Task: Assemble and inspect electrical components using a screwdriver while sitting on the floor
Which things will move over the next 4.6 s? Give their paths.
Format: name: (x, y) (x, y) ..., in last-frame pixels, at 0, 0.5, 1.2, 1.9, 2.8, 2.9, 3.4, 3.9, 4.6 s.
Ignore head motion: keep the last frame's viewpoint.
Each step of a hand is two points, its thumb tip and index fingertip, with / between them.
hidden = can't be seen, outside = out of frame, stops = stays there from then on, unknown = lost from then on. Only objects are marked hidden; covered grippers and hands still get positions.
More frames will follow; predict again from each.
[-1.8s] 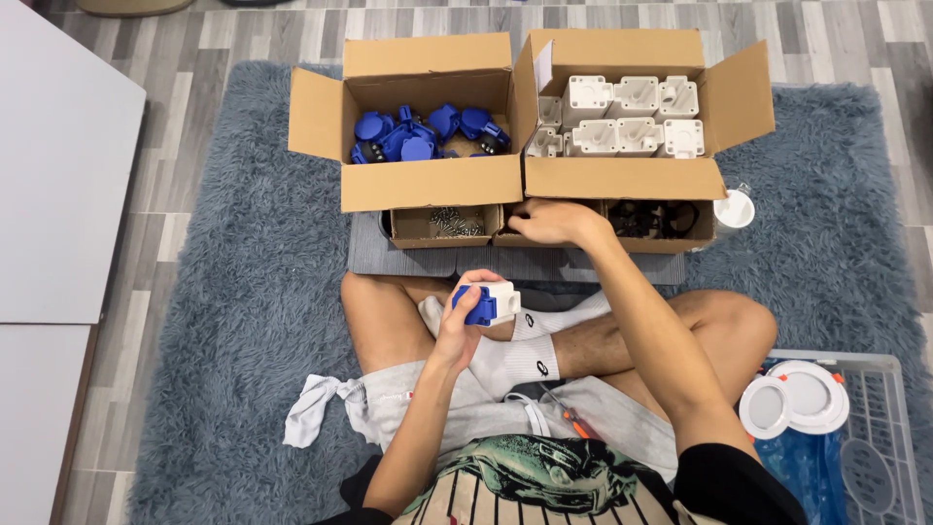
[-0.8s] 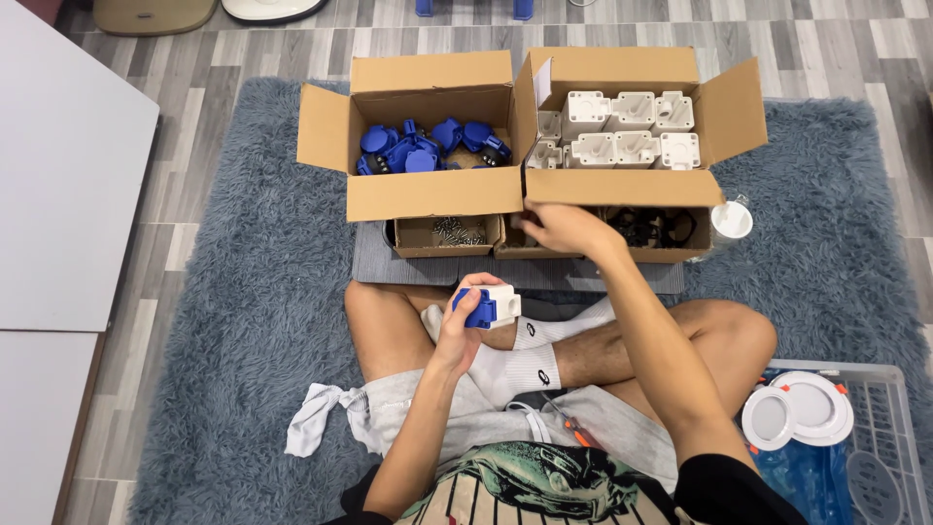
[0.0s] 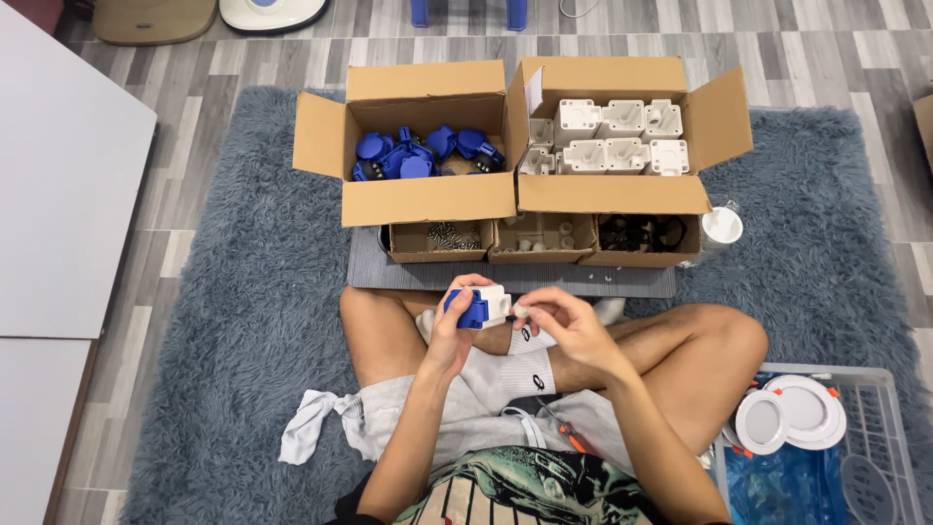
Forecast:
blue and white socket: (478, 308) (484, 307) (487, 312) (505, 311) (538, 339) (536, 337) (526, 331) (492, 294) (509, 277)
small white cable gland: (520, 311) (541, 306) (522, 312) (531, 309) hidden hidden hidden (517, 286) hidden
left hand: (464, 289)/(481, 285) (475, 290)/(487, 285) (487, 293)/(495, 286) (529, 314)/(517, 292) (561, 357)/(551, 322) (556, 354)/(546, 320) (549, 346)/(536, 313) (519, 316)/(494, 270) (530, 290)/(505, 259)
right hand: (534, 313)/(522, 300) (537, 316)/(545, 294) (523, 323)/(524, 308) (533, 313)/(534, 305) (548, 307)/(540, 326) (554, 305)/(541, 323) (548, 308)/(529, 322) (550, 411)/(559, 411) (578, 434)/(570, 420)

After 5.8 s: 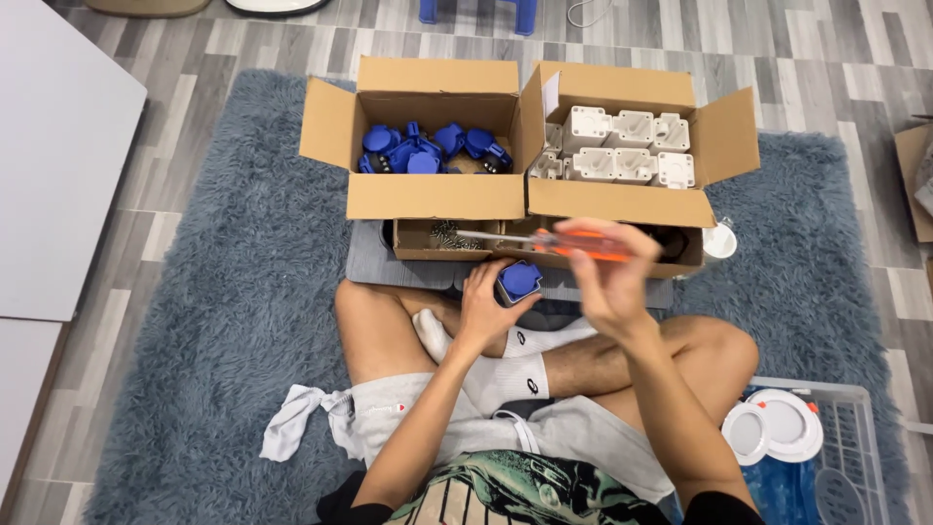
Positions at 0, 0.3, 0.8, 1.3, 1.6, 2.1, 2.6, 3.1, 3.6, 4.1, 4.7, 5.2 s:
orange-handled screwdriver: (551, 241) (509, 238) (520, 237) (577, 248) (592, 259) (603, 265) (610, 264) (631, 257) (613, 220) (592, 217) (581, 222) (578, 224)
small metal screw: hidden hidden hidden (461, 242) (469, 255) (471, 264) (492, 280) (542, 286) (546, 259) (539, 263) hidden hidden
left hand: (539, 301)/(514, 263) (538, 303)/(512, 261) (519, 287)/(499, 256) (472, 256)/(456, 228) (471, 260)/(473, 245) (479, 269)/(474, 257) (496, 284)/(498, 276) (537, 313)/(524, 266) (539, 299)/(517, 263) (537, 302)/(525, 264) stops
right hand: (571, 251)/(604, 232) (512, 244)/(533, 228) (521, 242)/(538, 224) (614, 246)/(638, 230) (635, 255)/(659, 238) (659, 259)/(683, 240) (641, 259)/(676, 223) (639, 251)/(689, 198) (619, 218)/(653, 174) (583, 219)/(601, 166) (542, 216)/(562, 159) (557, 232)/(548, 177)

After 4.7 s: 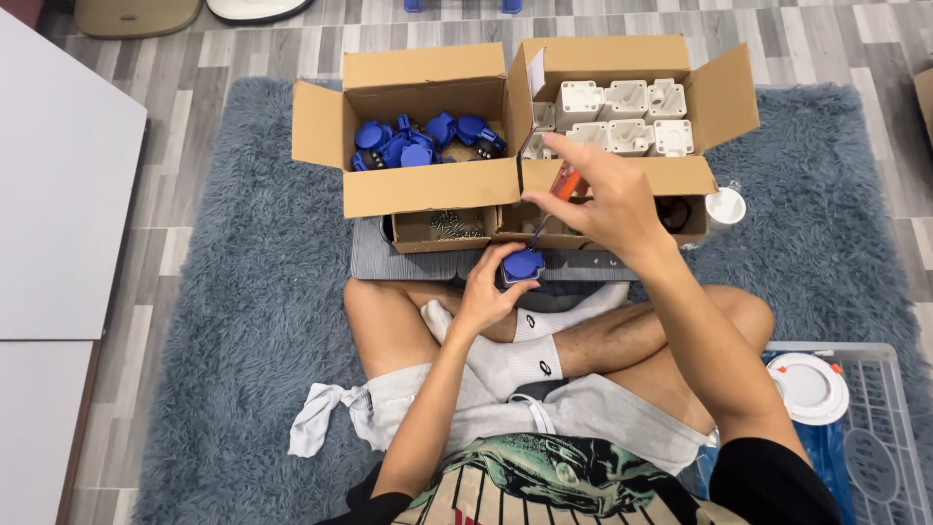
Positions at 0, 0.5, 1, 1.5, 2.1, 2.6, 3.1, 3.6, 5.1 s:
right hand: (532, 194)/(545, 134) (547, 210)/(531, 154) (553, 206)/(528, 151) (522, 199)/(519, 153) (537, 206)/(520, 157) (562, 216)/(517, 159) (518, 207)/(512, 160) (530, 213)/(517, 163) (540, 219)/(534, 162)

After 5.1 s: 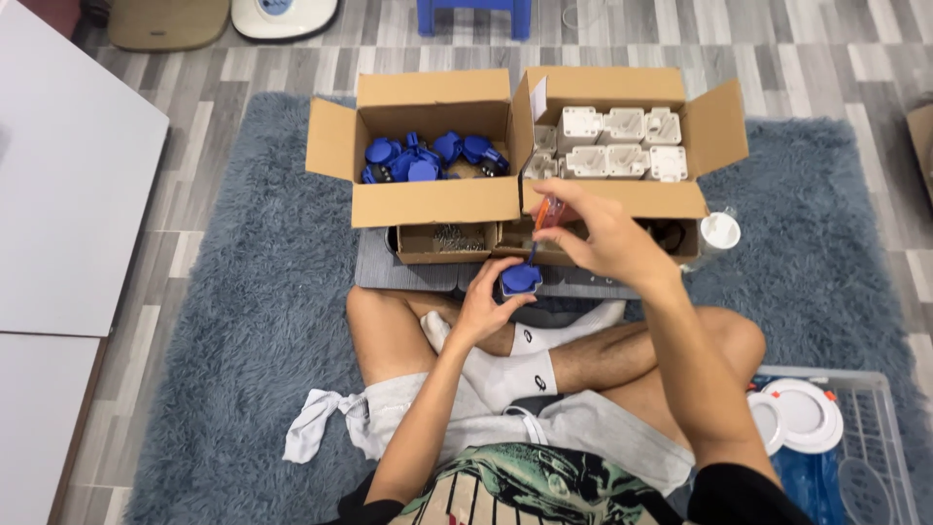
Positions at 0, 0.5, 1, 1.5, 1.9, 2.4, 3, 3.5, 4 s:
orange-handled screwdriver: (544, 222) (546, 233) (536, 228) (513, 237) (521, 237) (566, 235) (580, 240) stops
left hand: (534, 300)/(522, 260) (535, 299)/(520, 261) (536, 300)/(520, 265) (540, 300)/(522, 275) (536, 299)/(510, 274) (536, 305)/(506, 266) (471, 248)/(467, 220) (474, 240)/(480, 230) (468, 231)/(478, 225)
right hand: (541, 237)/(536, 183) (523, 236)/(550, 193) (541, 234)/(577, 209) (515, 241)/(537, 225) (525, 241)/(551, 223) (590, 233)/(623, 220) (621, 237)/(652, 227) stops

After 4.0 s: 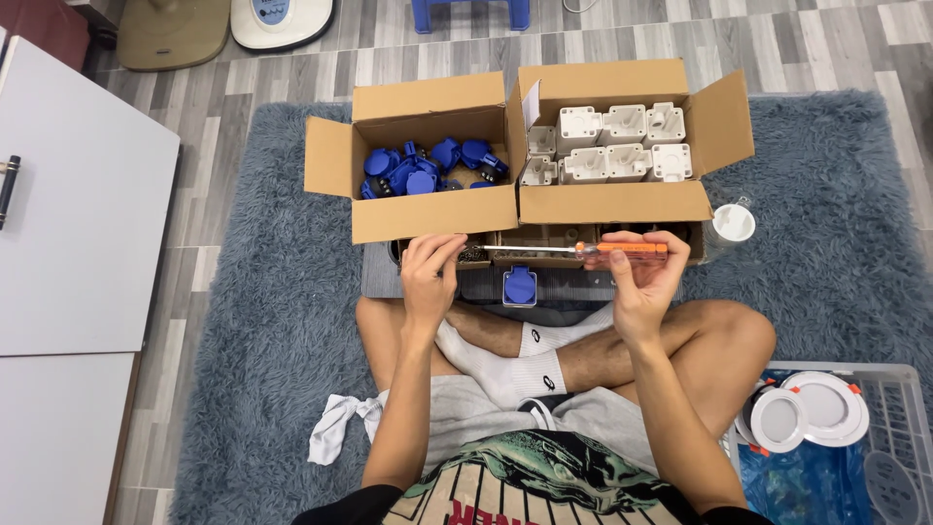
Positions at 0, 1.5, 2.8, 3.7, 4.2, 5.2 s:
orange-handled screwdriver: (580, 249) (602, 244) (539, 243) stops
small metal screw: (472, 248) (533, 263) hidden hidden hidden hidden
left hand: (461, 243)/(469, 236) (532, 309)/(515, 277) stops
right hand: (619, 248)/(650, 236) (622, 245)/(656, 204) (527, 240)/(531, 200) (522, 231)/(533, 189) (541, 250)/(524, 204) (528, 240)/(530, 198)

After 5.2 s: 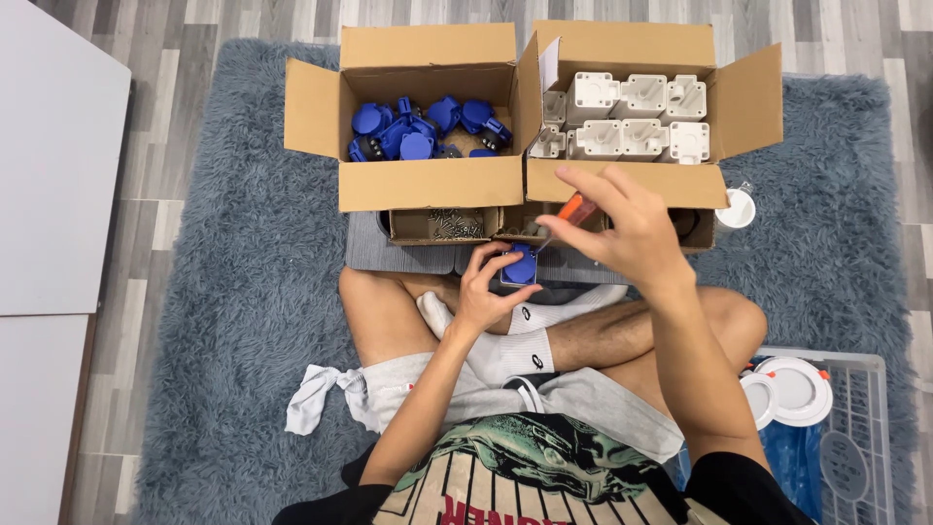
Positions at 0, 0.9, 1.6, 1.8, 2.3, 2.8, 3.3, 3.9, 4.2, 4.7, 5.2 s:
orange-handled screwdriver: (564, 219) (566, 223) (561, 219) (557, 225) (557, 224) (551, 228) (556, 226) (565, 224) (532, 228) (516, 227) (549, 228)
left hand: (538, 286)/(521, 255) (538, 286)/(521, 254) (538, 285)/(520, 254) (538, 285)/(521, 254) (538, 285)/(521, 254) (537, 285)/(521, 253) (538, 285)/(520, 253) (538, 286)/(521, 254) (540, 286)/(523, 254) (538, 284)/(522, 254) (501, 265)/(488, 253)
right hand: (548, 216)/(557, 169) (539, 213)/(552, 165) (545, 215)/(545, 174) (535, 228)/(539, 177) (541, 228)/(539, 182) (554, 241)/(532, 198) (543, 238)/(564, 193) (588, 227)/(630, 201) (535, 235)/(562, 220) (516, 234)/(535, 220) (575, 234)/(604, 219)

